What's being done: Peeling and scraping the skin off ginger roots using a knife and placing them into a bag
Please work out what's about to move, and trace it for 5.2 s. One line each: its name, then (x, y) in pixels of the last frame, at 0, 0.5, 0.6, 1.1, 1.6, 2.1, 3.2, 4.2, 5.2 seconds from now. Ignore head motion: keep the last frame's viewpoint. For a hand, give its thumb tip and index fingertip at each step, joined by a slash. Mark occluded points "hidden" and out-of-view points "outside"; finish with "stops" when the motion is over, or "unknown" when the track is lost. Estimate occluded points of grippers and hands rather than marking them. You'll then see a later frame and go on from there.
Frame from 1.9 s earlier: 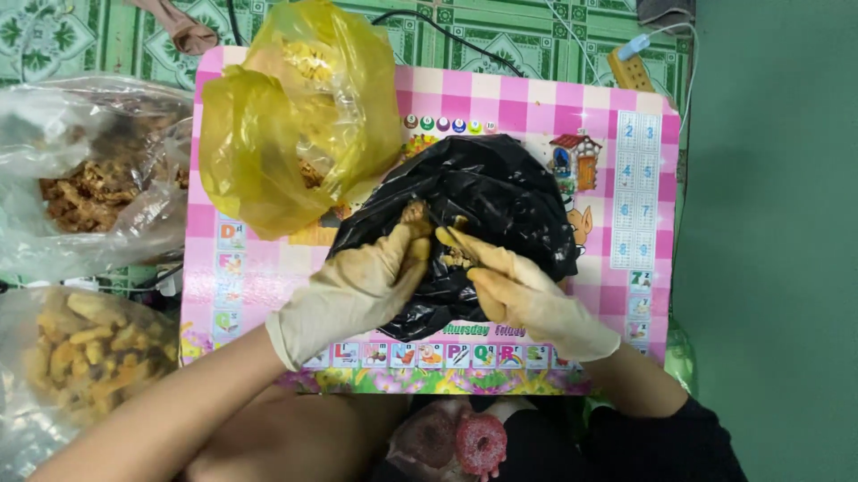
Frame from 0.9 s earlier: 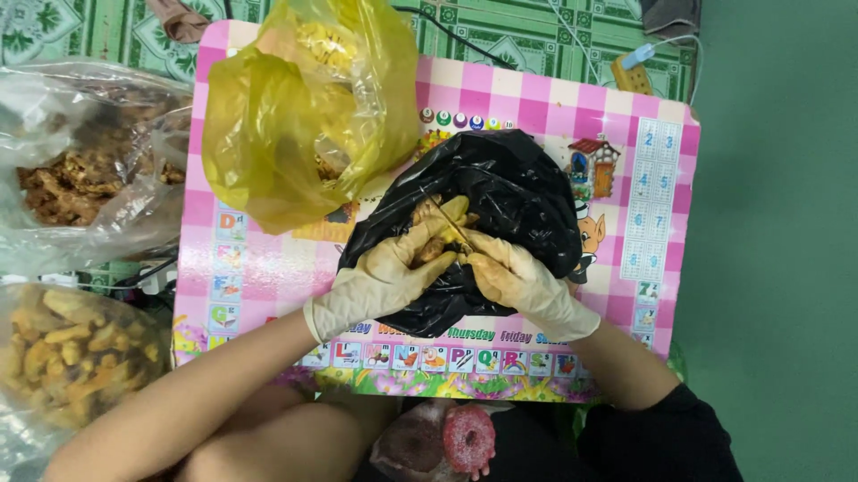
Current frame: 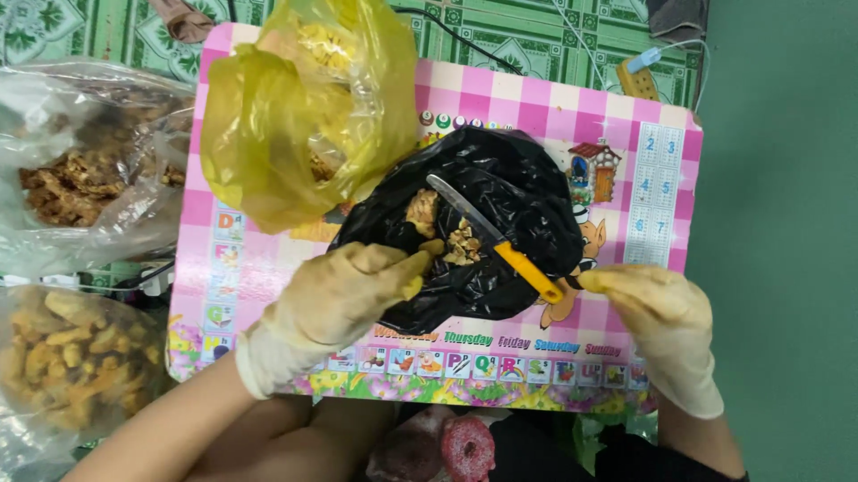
pink checkered lap table: (440, 232) (432, 230) (428, 231) (434, 229) (436, 228) (457, 227) stops
left hand: (414, 287)/(431, 253) (159, 182)/(170, 201) (77, 154)/(106, 166) (171, 177)/(186, 246) (173, 184)/(187, 243) (231, 228)/(236, 212) (346, 131)/(338, 62) (530, 305)/(514, 301) (475, 302)/(472, 161)
right hand: (597, 302)/(592, 285) (723, 152)/(697, 157) (712, 142)/(689, 147) (664, 90)/(649, 94) (678, 89)/(663, 93) (704, 272)/(638, 245) (367, 275)/(355, 268) (605, 182)/(499, 97) (437, 319)/(434, 307)

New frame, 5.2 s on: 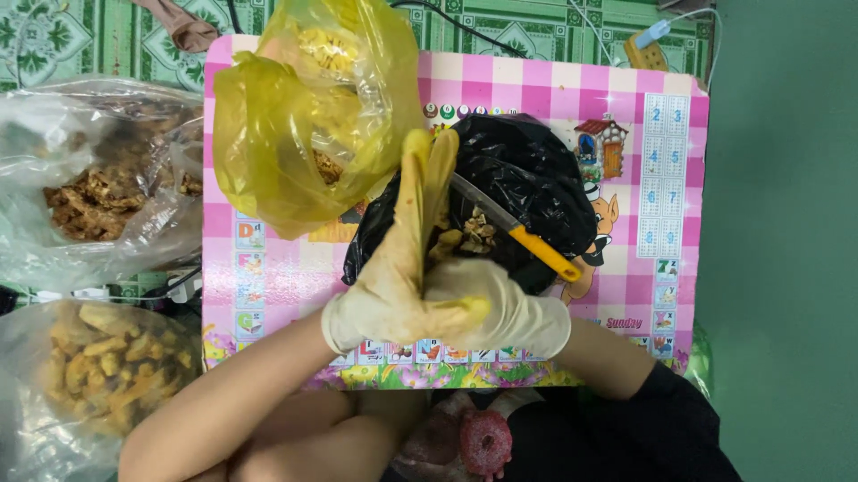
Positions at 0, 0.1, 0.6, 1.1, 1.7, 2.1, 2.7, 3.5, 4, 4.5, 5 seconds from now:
knife with yellow-orange handle: (513, 228) (513, 228) (513, 228) (513, 228) (510, 223) (514, 213) (511, 226) (555, 201) (483, 235) (495, 213) (478, 256)
knobby, partly peeled ginger root: (445, 244) (445, 244) (445, 244) (445, 244) (445, 244) (445, 244) (439, 217) (437, 223) (467, 206) (462, 214) (465, 225)
left hand: (457, 292)/(449, 149) (456, 265)/(468, 165) (399, 215)/(473, 279) (483, 328)/(519, 344) (455, 212)/(450, 195) (465, 283)/(450, 202) (449, 264)/(440, 240) (435, 243)/(440, 211) (470, 246)/(479, 243) (469, 269)/(473, 219) (462, 287)/(472, 223)
right hand: (431, 311)/(428, 299) (420, 325)/(417, 320) (503, 245)/(477, 247) (462, 288)/(456, 276) (508, 250)/(523, 222) (535, 247)/(530, 214) (506, 247)/(519, 214) (558, 239)/(558, 209) (492, 264)/(492, 216) (505, 255)/(490, 216) (490, 288)/(484, 245)

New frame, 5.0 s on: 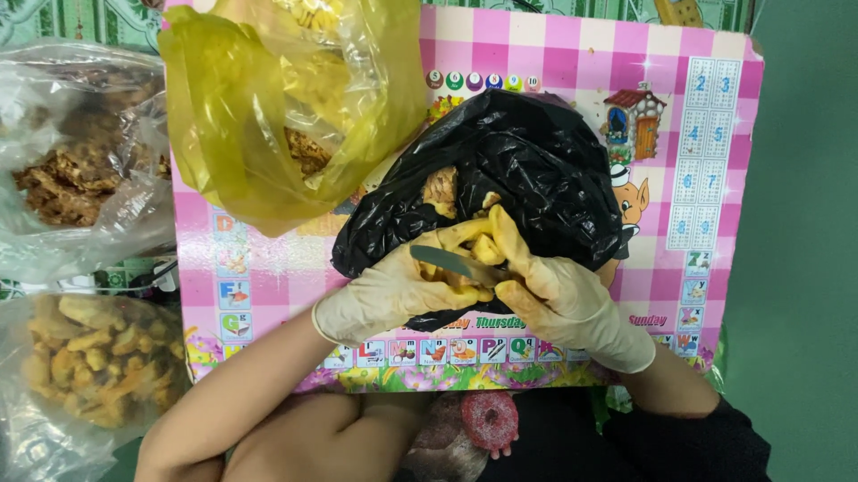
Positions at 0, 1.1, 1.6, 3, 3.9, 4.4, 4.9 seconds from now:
knife with yellow-orange handle: (493, 276) (486, 277) (488, 276) (484, 278) (483, 267) (518, 234) (491, 232)
knobby, partly peeled ginger root: (475, 260) (466, 264) (463, 277) (465, 268) (459, 273) (460, 265) (461, 266)
left hand: (476, 296)/(489, 219) (468, 308)/(488, 240) (468, 293)/(488, 256) (452, 261)/(484, 243) (465, 278)/(482, 246) (441, 241)/(466, 251) (443, 252)/(475, 261)
right hand: (508, 291)/(502, 243) (501, 288)/(485, 246) (503, 283)/(488, 247) (502, 288)/(480, 236) (495, 277)/(484, 250) (524, 260)/(517, 198) (513, 263)/(505, 215)

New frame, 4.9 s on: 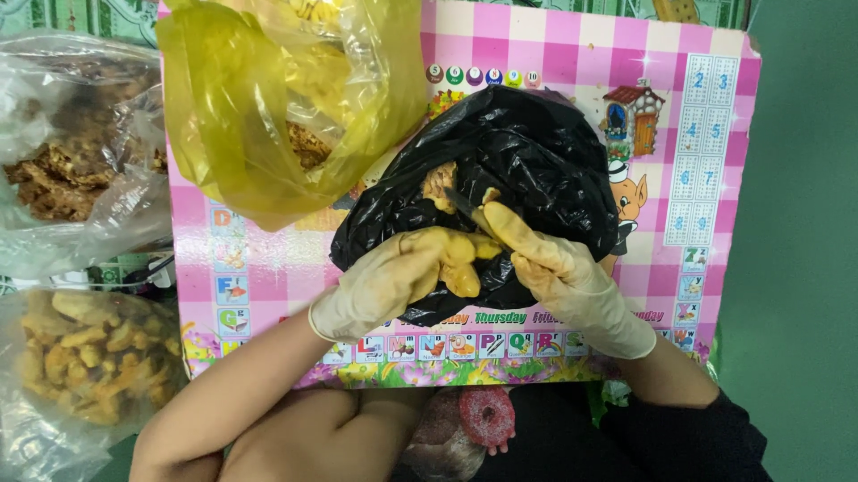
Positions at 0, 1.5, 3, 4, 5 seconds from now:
knife with yellow-orange handle: (491, 229) (485, 270) (480, 274) (476, 282) (478, 264)
knobby, partly peeled ginger root: (459, 264) (455, 278) (446, 281) stops
left hand: (441, 251)/(472, 260) (449, 250)/(465, 267) (435, 245)/(440, 282) (440, 237)/(453, 280) (443, 237)/(459, 277)
right hand: (510, 261)/(503, 213) (498, 287)/(474, 233) (489, 276)/(475, 223) (485, 284)/(468, 227) (489, 267)/(464, 224)

